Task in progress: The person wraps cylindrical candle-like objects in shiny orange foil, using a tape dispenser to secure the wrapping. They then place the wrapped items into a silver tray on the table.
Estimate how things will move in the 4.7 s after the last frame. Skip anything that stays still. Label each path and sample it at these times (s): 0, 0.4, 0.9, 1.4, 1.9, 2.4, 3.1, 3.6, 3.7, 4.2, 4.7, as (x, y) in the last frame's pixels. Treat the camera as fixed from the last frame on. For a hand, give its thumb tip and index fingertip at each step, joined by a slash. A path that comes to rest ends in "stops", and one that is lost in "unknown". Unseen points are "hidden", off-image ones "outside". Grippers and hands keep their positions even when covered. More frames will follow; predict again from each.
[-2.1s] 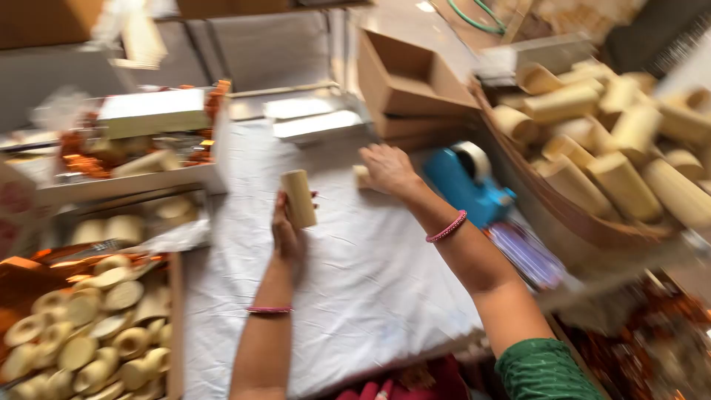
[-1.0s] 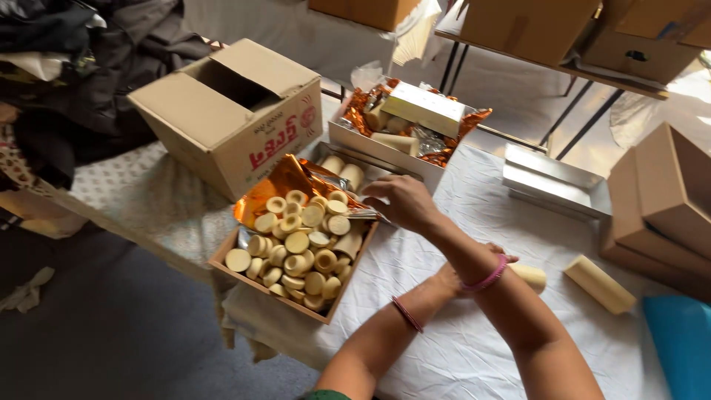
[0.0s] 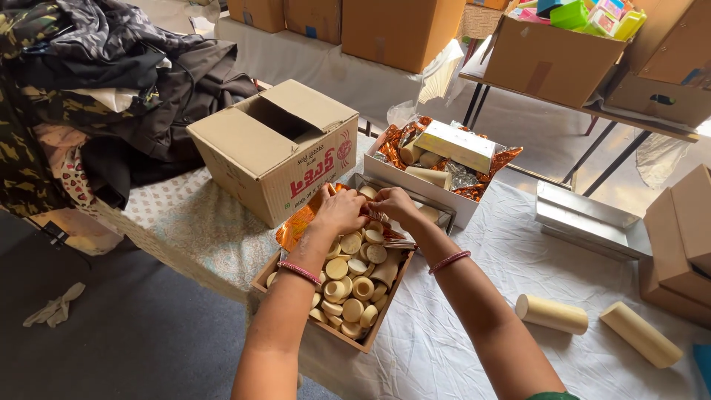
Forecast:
cream cylindrical tube: (552, 314) (552, 314) (552, 314) (552, 314) (550, 308) (564, 314) (564, 314) (564, 314) (564, 314) (615, 334) (550, 350)
orange and silver foil sheet: (375, 211) (368, 188) (470, 194) (547, 340) (514, 336) (528, 343) (541, 349) (511, 306) (509, 315) (502, 320) (507, 356)
left hand: (366, 221)/(361, 208) (360, 220)/(360, 214) (376, 206)/(381, 190) (496, 266)/(494, 256) (474, 279)/(474, 280) (478, 290)/(480, 284) (485, 318)/(486, 311) (461, 286)/(449, 264) (458, 284)/(445, 265) (450, 281)/(434, 268) (457, 316)/(433, 293)
right hand: (368, 205)/(373, 206) (377, 187)/(378, 190) (489, 172)/(491, 170) (545, 289)/(553, 273) (530, 310)/(546, 297) (523, 306)/(518, 302) (570, 297)/(571, 301) (553, 306)/(546, 290) (547, 317)/(543, 286) (580, 322)/(594, 299) (506, 346)/(511, 310)

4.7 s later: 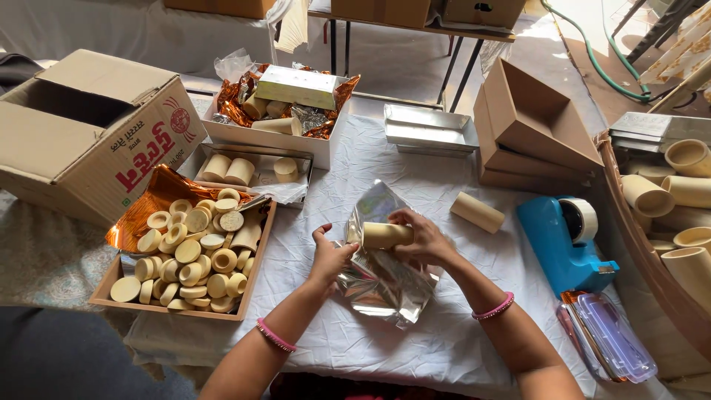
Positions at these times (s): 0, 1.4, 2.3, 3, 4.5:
cream cylindrical tube: (387, 236) (402, 235) (395, 243) (385, 242) (385, 241)
orange and silver foil sheet: (383, 258) (400, 234) stops
left hand: (352, 242)/(329, 230) (281, 258)/(268, 223) (374, 283)/(375, 205) (377, 271)/(384, 226) (382, 233)/(373, 232)
right hand: (394, 251)/(391, 219) (410, 253)/(425, 237) (406, 261)/(401, 232) (397, 267)/(393, 240) (440, 224)/(437, 219)

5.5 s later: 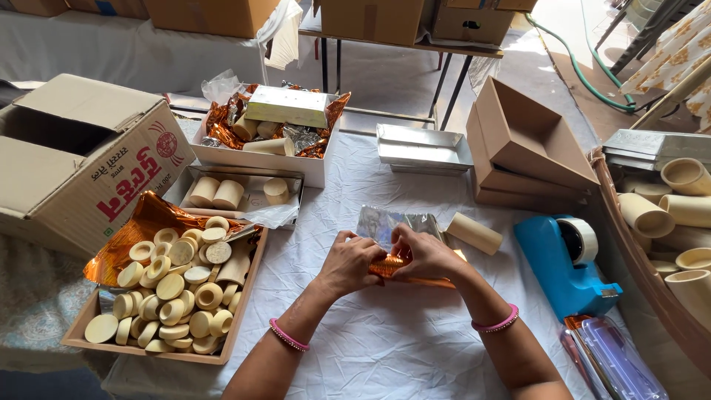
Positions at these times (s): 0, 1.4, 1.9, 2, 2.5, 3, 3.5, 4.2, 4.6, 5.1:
cream cylindrical tube: (389, 264) (389, 255) (390, 236) (389, 236) (391, 247) (386, 243) (385, 241) (389, 239) stops
orange and silver foil sheet: (404, 251) (402, 254) (399, 238) (399, 238) (408, 246) (401, 239) stops
blue tape dispenser: (563, 267) (563, 267) (563, 267) (563, 267) (563, 267) (563, 267) (563, 267) (555, 259) (539, 243) (556, 248)
left hand: (384, 281)/(383, 252) (384, 262)/(381, 242) (387, 230)/(379, 227) (390, 228)/(375, 228) (384, 259)/(377, 227) (382, 264)/(373, 242) (370, 255)/(370, 236) (370, 251)/(368, 232) stops
right hand: (393, 277)/(396, 243) (398, 251)/(395, 237) (403, 246)/(398, 229) (403, 248)/(398, 229) (399, 261)/(401, 247) (397, 253)/(384, 232) (527, 245)/(533, 234) (561, 290)/(587, 272) (524, 262)/(561, 255) (575, 248)/(570, 258)

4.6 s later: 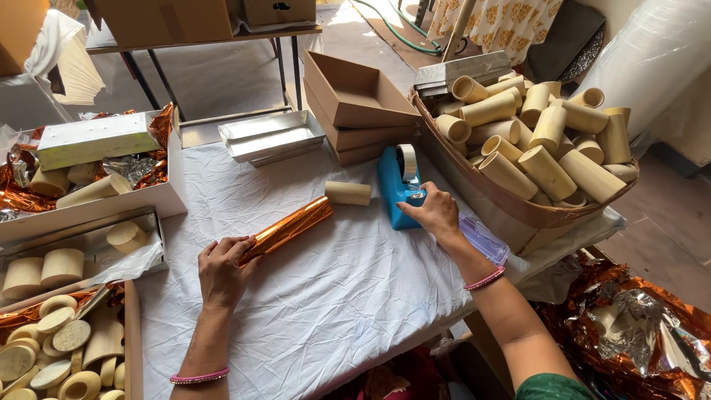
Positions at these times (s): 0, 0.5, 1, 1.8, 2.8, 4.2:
cream cylindrical tube: (278, 233) (278, 233) (279, 232) (278, 231) (281, 234) (252, 229)
orange and silver foil sheet: (287, 228) (287, 228) (288, 227) (287, 226) (291, 227) (247, 212)
left hand: (261, 257)/(252, 239) (262, 257)/(252, 239) (262, 256)/(252, 237) (262, 255)/(253, 236) (268, 259)/(260, 242) (257, 238)/(233, 224)
right hand: (398, 207)/(422, 190) (430, 180)/(431, 190) (434, 176)/(432, 179) (428, 201)/(431, 207) (275, 233)/(282, 202) (260, 248)/(259, 216)

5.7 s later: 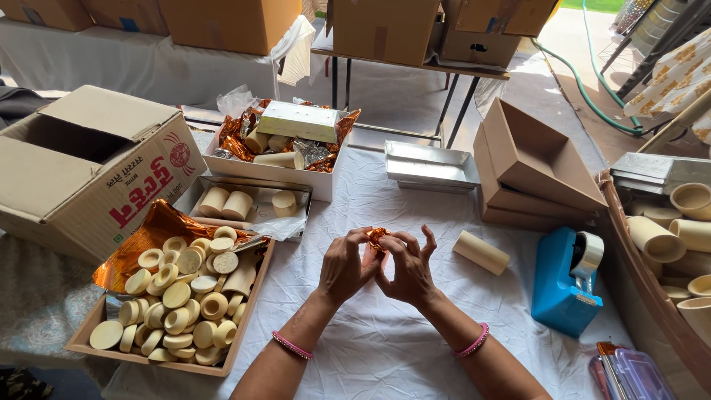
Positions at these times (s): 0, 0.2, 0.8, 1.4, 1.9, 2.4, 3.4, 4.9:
cream cylindrical tube: (374, 253) (376, 254) (373, 252) (385, 247) (388, 244) (385, 252) (378, 256) (368, 246)
orange and silver foil sheet: (374, 248) (377, 248) (374, 244) (388, 242) (390, 239) (387, 253) (378, 256) (368, 246)
small round cream cap: hidden hidden hidden hidden hidden (390, 236) hidden (371, 232)
left hand: (382, 256)/(366, 236) (380, 257)/(374, 235) (378, 253)/(375, 245) (390, 261)/(388, 241) (396, 255)/(396, 240) (390, 261)/(385, 247) (383, 259)/(376, 245) (375, 260)/(357, 234)
right hand: (375, 262)/(382, 240) (375, 265)/(384, 240) (372, 265)/(383, 244) (346, 268)/(343, 259) (240, 263)/(242, 254) (394, 230)/(391, 224) (385, 242)/(372, 240) (364, 249)/(372, 221)

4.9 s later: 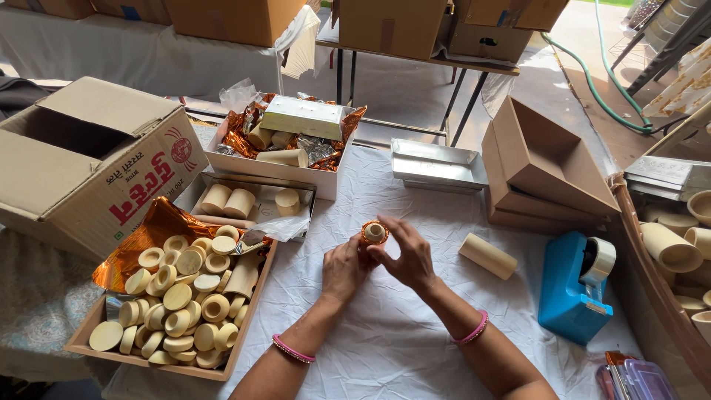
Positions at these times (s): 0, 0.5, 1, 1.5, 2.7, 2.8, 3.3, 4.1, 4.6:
cream cylindrical tube: (371, 246) (375, 243) (375, 241) (376, 236) (372, 140) (371, 141) (366, 143) stops
orange and silver foil sheet: (371, 246) (375, 244) (375, 242) (376, 237) (372, 141) (371, 142) (367, 144) stops
small round cream cap: (374, 231) (379, 228) (378, 228) (381, 223) (374, 122) (373, 123) (371, 126) stops
silver metal tray: (438, 164) (427, 163) (404, 213) (404, 213) (404, 213) (404, 213) (404, 213) (404, 212) (399, 199)
silver metal tray: (438, 186) (438, 186) (434, 174) (385, 158) stops
left hand: (379, 259)/(360, 233) (377, 262)/(364, 234) (383, 261)/(358, 225) (380, 257)/(364, 230) (385, 256)/(369, 223) (385, 256)/(370, 224) (385, 261)/(374, 231) (380, 266)/(373, 244) (383, 268)/(377, 248)
right hand: (367, 248)/(377, 220) (427, 176)/(423, 176) (429, 184)/(419, 183) (388, 168)/(390, 176) (371, 149)/(377, 119) (369, 147)/(376, 121) (366, 151)/(373, 123) (389, 247)/(383, 222) (401, 220)/(398, 222)

